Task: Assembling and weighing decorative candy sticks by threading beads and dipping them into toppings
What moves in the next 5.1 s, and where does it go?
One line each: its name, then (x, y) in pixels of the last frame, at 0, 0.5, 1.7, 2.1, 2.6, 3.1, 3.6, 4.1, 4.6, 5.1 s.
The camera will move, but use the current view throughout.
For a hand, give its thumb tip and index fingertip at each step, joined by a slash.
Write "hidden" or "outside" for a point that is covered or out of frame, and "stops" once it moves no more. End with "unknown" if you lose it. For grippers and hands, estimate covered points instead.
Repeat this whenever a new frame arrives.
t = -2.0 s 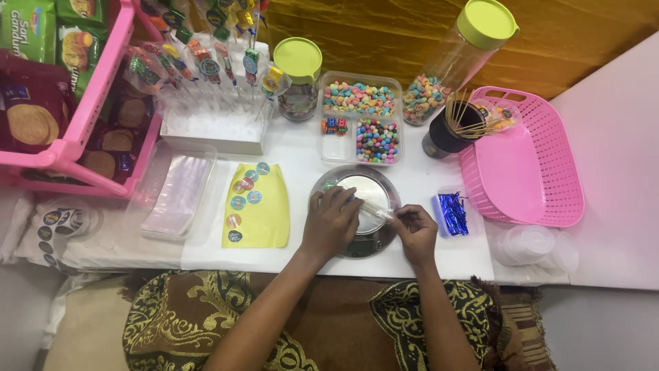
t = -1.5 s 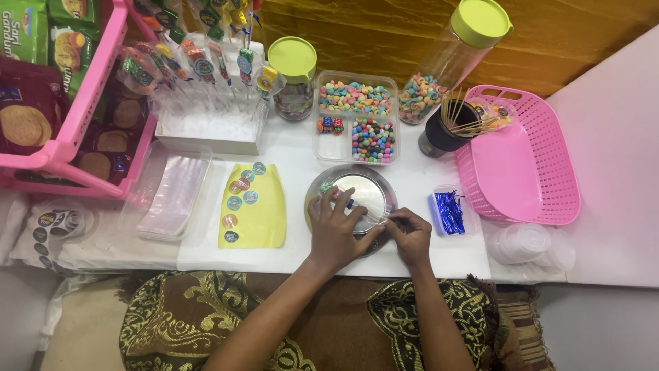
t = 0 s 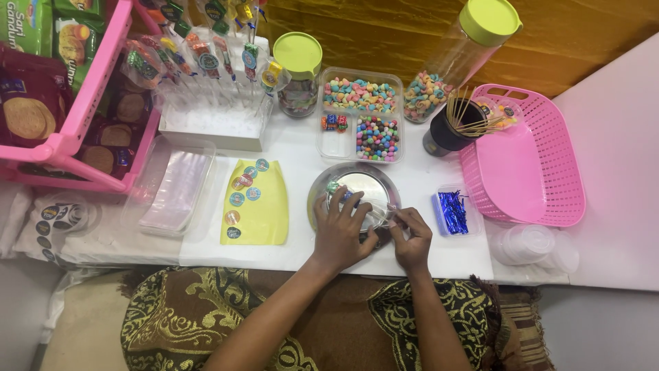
left hand: (369, 229)/(369, 211) (354, 219)/(365, 206) (357, 207)/(361, 201) (362, 210)/(361, 202) (360, 208)/(361, 202) (359, 207)/(358, 192) (351, 204)/(345, 190) (332, 205)/(326, 177) (226, 231)/(227, 225) (231, 220)/(227, 209)
right hand: (388, 220)/(388, 215) (376, 229)/(388, 204) (382, 226)/(375, 213) (370, 233)/(373, 209) (371, 234)/(375, 216) (375, 227)/(376, 211) (390, 215)/(393, 213) (410, 208)/(408, 211) (413, 206)/(407, 211) (419, 206)/(411, 212)

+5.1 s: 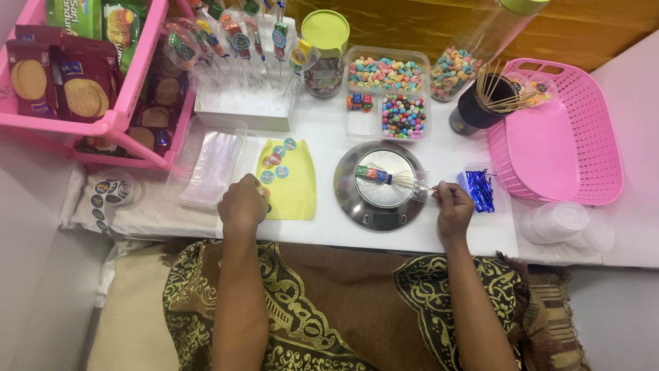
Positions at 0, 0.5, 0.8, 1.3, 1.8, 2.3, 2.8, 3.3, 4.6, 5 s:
plastic-wrapped candy stick with green, orange and blue beads: (388, 178) (388, 179) (387, 178) (386, 178) (386, 180) (386, 179) (376, 179) (373, 180) (374, 177) (381, 178)
round peach sticker: (264, 193) (265, 193) (269, 191) (340, 177) (369, 172) (371, 171) (370, 171) (364, 171) (367, 171) (370, 173)
left hand: (259, 195)/(256, 186) (260, 193)/(253, 189) (266, 190)/(261, 190) (339, 177)/(334, 174) (367, 169)/(359, 171) (370, 171)/(360, 167) (372, 172)/(361, 168) (367, 171)/(361, 169) (365, 181)/(364, 169) (368, 180)/(364, 167)
right hand: (442, 183)/(435, 189) (443, 183)/(435, 189) (444, 182)/(436, 189) (448, 185)/(441, 200) (444, 186)/(439, 202) (443, 189)/(443, 205) (372, 197)/(371, 173) (370, 189)/(370, 168) (373, 181)/(374, 174) (374, 176)/(376, 170)

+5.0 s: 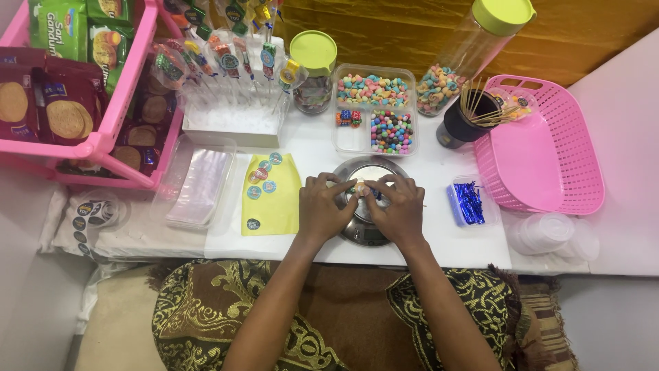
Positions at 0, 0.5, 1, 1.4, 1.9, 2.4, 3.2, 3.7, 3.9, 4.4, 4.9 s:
round peach sticker: (360, 189) (361, 186) (359, 187) (359, 188) (361, 194) (369, 168) (371, 181) stops
left hand: (359, 195)/(355, 182) (358, 190)/(357, 183) (355, 190)/(351, 179) (357, 191)/(344, 180) (355, 192)/(344, 166) (372, 172)/(367, 163) (369, 176)/(370, 172) (374, 182)/(370, 175) (376, 187)/(369, 174) stops
right hand: (365, 192)/(366, 185) (363, 191)/(364, 181) (365, 188)/(367, 184) (363, 187)/(366, 184) (364, 194)/(365, 192) (376, 172)/(381, 170) (377, 174)/(376, 171) stops

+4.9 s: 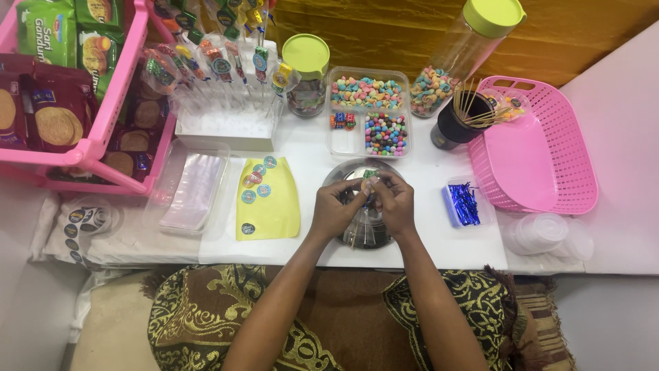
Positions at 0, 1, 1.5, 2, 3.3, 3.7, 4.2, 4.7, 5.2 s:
plastic-wrapped candy stick with green, orange and blue beads: (369, 200) (368, 199) (369, 199) (371, 195) (211, 103) (209, 79) (206, 81) (201, 83) (210, 83)
round peach sticker: (368, 185) (368, 185) (371, 185) (378, 183) (207, 92) (205, 72) (202, 72) (196, 72) (206, 73)
left hand: (370, 191)/(365, 181) (369, 188)/(366, 178) (372, 195)/(366, 177) (364, 214)/(362, 209) (223, 114)/(219, 110) (219, 97)/(219, 94) (218, 95)/(219, 92) (211, 96)/(215, 102) (217, 97)/(221, 96)
right hand: (374, 178)/(371, 177) (377, 183)/(372, 176) (389, 172)/(375, 174) (397, 170)/(381, 166) (431, 202)/(425, 198) stops

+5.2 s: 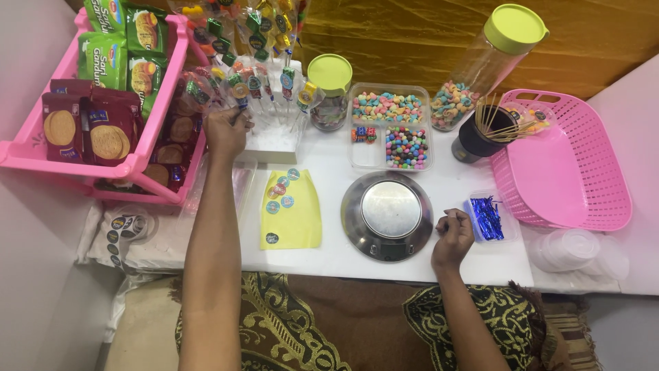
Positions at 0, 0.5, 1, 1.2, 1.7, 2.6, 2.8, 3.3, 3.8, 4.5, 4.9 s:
wooden skewer: hidden hidden hidden hidden hidden hidden (502, 131) (512, 128) (541, 124) (387, 209) (365, 207)
left hand: (246, 112)/(250, 111) (248, 116)/(251, 116) (245, 118)/(247, 116) (244, 118)/(241, 115) (342, 191)/(337, 194) (374, 211)/(361, 226) (373, 211)/(360, 225) (372, 211)/(360, 224) (371, 210)/(356, 226) (392, 216)/(400, 233) (368, 212)/(368, 232)
right hand: (452, 214)/(446, 213) (452, 214)/(446, 213) (452, 212)/(447, 212) (451, 212)/(445, 212) (448, 210)/(442, 213) (502, 148)/(508, 137) (501, 142)/(506, 137) (531, 124)/(536, 125) (586, 118)/(583, 120) (383, 242)/(385, 246) (401, 173)/(402, 173)

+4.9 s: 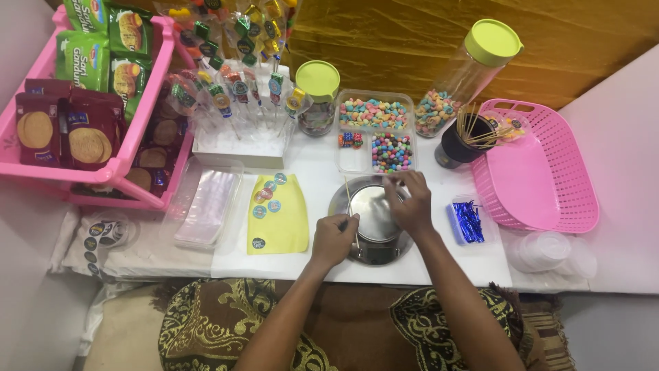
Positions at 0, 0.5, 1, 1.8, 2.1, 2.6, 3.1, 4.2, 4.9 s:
wooden skewer: (351, 211) (355, 211) (357, 210) (374, 220) stops
red cube bead: (357, 137) (357, 137) (358, 137) (397, 190) (394, 184) (387, 187) (380, 194) (374, 203) (373, 204)
left hand: (354, 217)/(353, 236) (360, 222)/(356, 237) (362, 221)/(356, 236) (371, 237)/(359, 246) stops
right hand: (386, 179)/(387, 179) (362, 151)/(361, 138) (361, 141)/(362, 134) (390, 196)/(394, 182) (391, 192)/(391, 176) (387, 188)/(386, 178) (380, 196)/(379, 184) (373, 204)/(374, 194) (374, 205)/(375, 198)

